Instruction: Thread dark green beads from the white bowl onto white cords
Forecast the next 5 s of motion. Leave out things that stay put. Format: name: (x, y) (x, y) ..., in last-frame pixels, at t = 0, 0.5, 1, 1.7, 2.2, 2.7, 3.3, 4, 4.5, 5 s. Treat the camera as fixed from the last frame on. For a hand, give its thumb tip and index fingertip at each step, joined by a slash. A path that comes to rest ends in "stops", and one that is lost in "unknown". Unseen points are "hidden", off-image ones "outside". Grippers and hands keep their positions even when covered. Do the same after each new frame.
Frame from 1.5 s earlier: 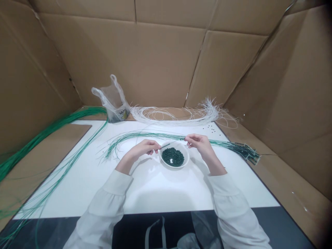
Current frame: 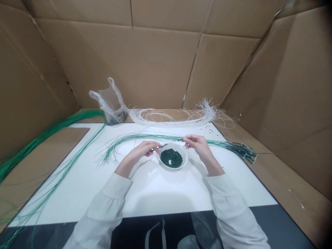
thin cord strung with dark green beads: (165, 145) (167, 146) (174, 144) (172, 143) (173, 141) (174, 143) (175, 143) (171, 142) (170, 142) (166, 140)
left hand: (160, 145)/(163, 148) (163, 150)/(162, 152) (170, 145)/(170, 142) (170, 145)/(171, 148) (172, 144)/(173, 146) (173, 145)/(173, 147) (172, 145)/(172, 149) (170, 144)/(171, 146) (169, 143)/(170, 145) (166, 143)/(168, 142)
right hand: (183, 140)/(184, 140) (182, 140)/(183, 140) (177, 143)/(177, 144) (175, 142)/(173, 140) (177, 141)/(173, 138) (176, 142)/(175, 142) (179, 140)/(176, 140) (176, 145)/(170, 143) (176, 146)/(169, 142) (175, 151)/(165, 142)

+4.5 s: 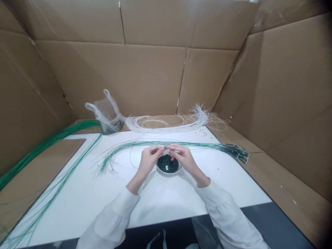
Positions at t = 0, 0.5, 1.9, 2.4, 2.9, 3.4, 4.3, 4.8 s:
thin cord strung with dark green beads: (165, 148) (160, 147) (167, 152) (165, 151) (165, 150) (163, 144) (161, 126) (161, 130)
left hand: (164, 149)/(165, 151) (161, 149)/(164, 148) (167, 154)/(172, 155) (165, 153)/(164, 144) (156, 158)/(158, 147) (148, 147)/(148, 150) (155, 126)/(154, 129) (159, 131)/(158, 136)
right hand: (170, 151)/(164, 148) (170, 156)/(160, 148) (167, 152)/(167, 153) (166, 151)/(165, 149) (177, 140)/(176, 139) (180, 137)/(179, 136) (167, 129)/(168, 135) (162, 132)/(160, 134)

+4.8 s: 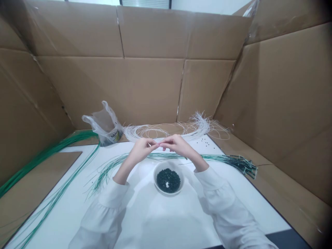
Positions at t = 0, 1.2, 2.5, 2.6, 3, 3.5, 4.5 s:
thin cord strung with dark green beads: (160, 144) (153, 142) (177, 135) (175, 138) (166, 155) hidden hidden
left hand: (158, 145)/(158, 149) (127, 137)/(126, 139) (114, 135)/(113, 134) (113, 136)/(111, 136) (114, 152)/(112, 155) (157, 156)/(156, 152) (165, 165)/(170, 165)
right hand: (161, 146)/(159, 147) (181, 146)/(177, 147) unknown

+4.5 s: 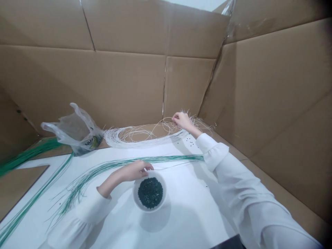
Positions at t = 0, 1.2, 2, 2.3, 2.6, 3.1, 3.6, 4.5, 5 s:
handful of dark green beads: hidden hidden hidden hidden hidden hidden hidden (114, 154) (141, 190)
left hand: (148, 173)/(154, 172) (130, 181)/(134, 179) (91, 160)/(99, 151) (88, 158)/(94, 152) (85, 157)/(91, 152) (83, 157)/(89, 153) (82, 155)/(89, 151) (109, 152)/(120, 143) (129, 183)/(145, 180)
right hand: (174, 120)/(173, 121) (175, 138)/(175, 136) (109, 143)/(109, 146) (80, 150)/(83, 147) (82, 150)/(84, 148) unknown

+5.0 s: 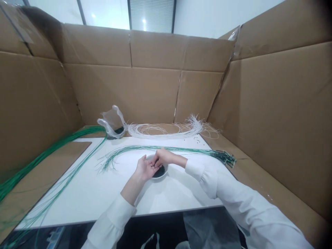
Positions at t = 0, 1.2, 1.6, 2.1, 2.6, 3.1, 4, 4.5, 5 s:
single white cord: hidden hidden hidden hidden hidden (180, 108) (166, 113) (170, 115) (169, 121)
left hand: (148, 156)/(159, 156) (142, 133)/(145, 133) (147, 137)/(148, 136) (147, 146)/(148, 140) (153, 150)/(154, 147) (175, 126)/(175, 116) (118, 103)/(119, 100) (138, 108)/(141, 107) (161, 124)/(163, 126)
right hand: (157, 166)/(152, 166) (159, 162)/(153, 164) (157, 165)/(151, 165) (186, 141)/(187, 140) (190, 142)/(191, 141) (181, 119)/(180, 121) (225, 125)/(226, 126) (208, 117)/(208, 119) (177, 121)/(175, 123)

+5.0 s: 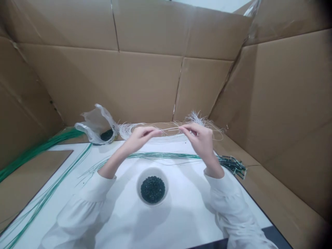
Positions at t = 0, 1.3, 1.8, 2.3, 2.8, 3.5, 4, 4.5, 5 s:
single white cord: (170, 129) (166, 130) (141, 131) (128, 143) (79, 145) hidden hidden hidden hidden
left hand: (159, 133)/(162, 135) (152, 133)/(159, 135) (42, 129)/(44, 124) outside/(3, 121) (41, 127)/(44, 115) (70, 172)/(74, 170) (69, 171)/(74, 170) (66, 172)/(72, 170) (61, 177)/(69, 172)
right hand: (181, 129)/(178, 131) (174, 133)/(171, 133) (205, 132)/(203, 130) unknown

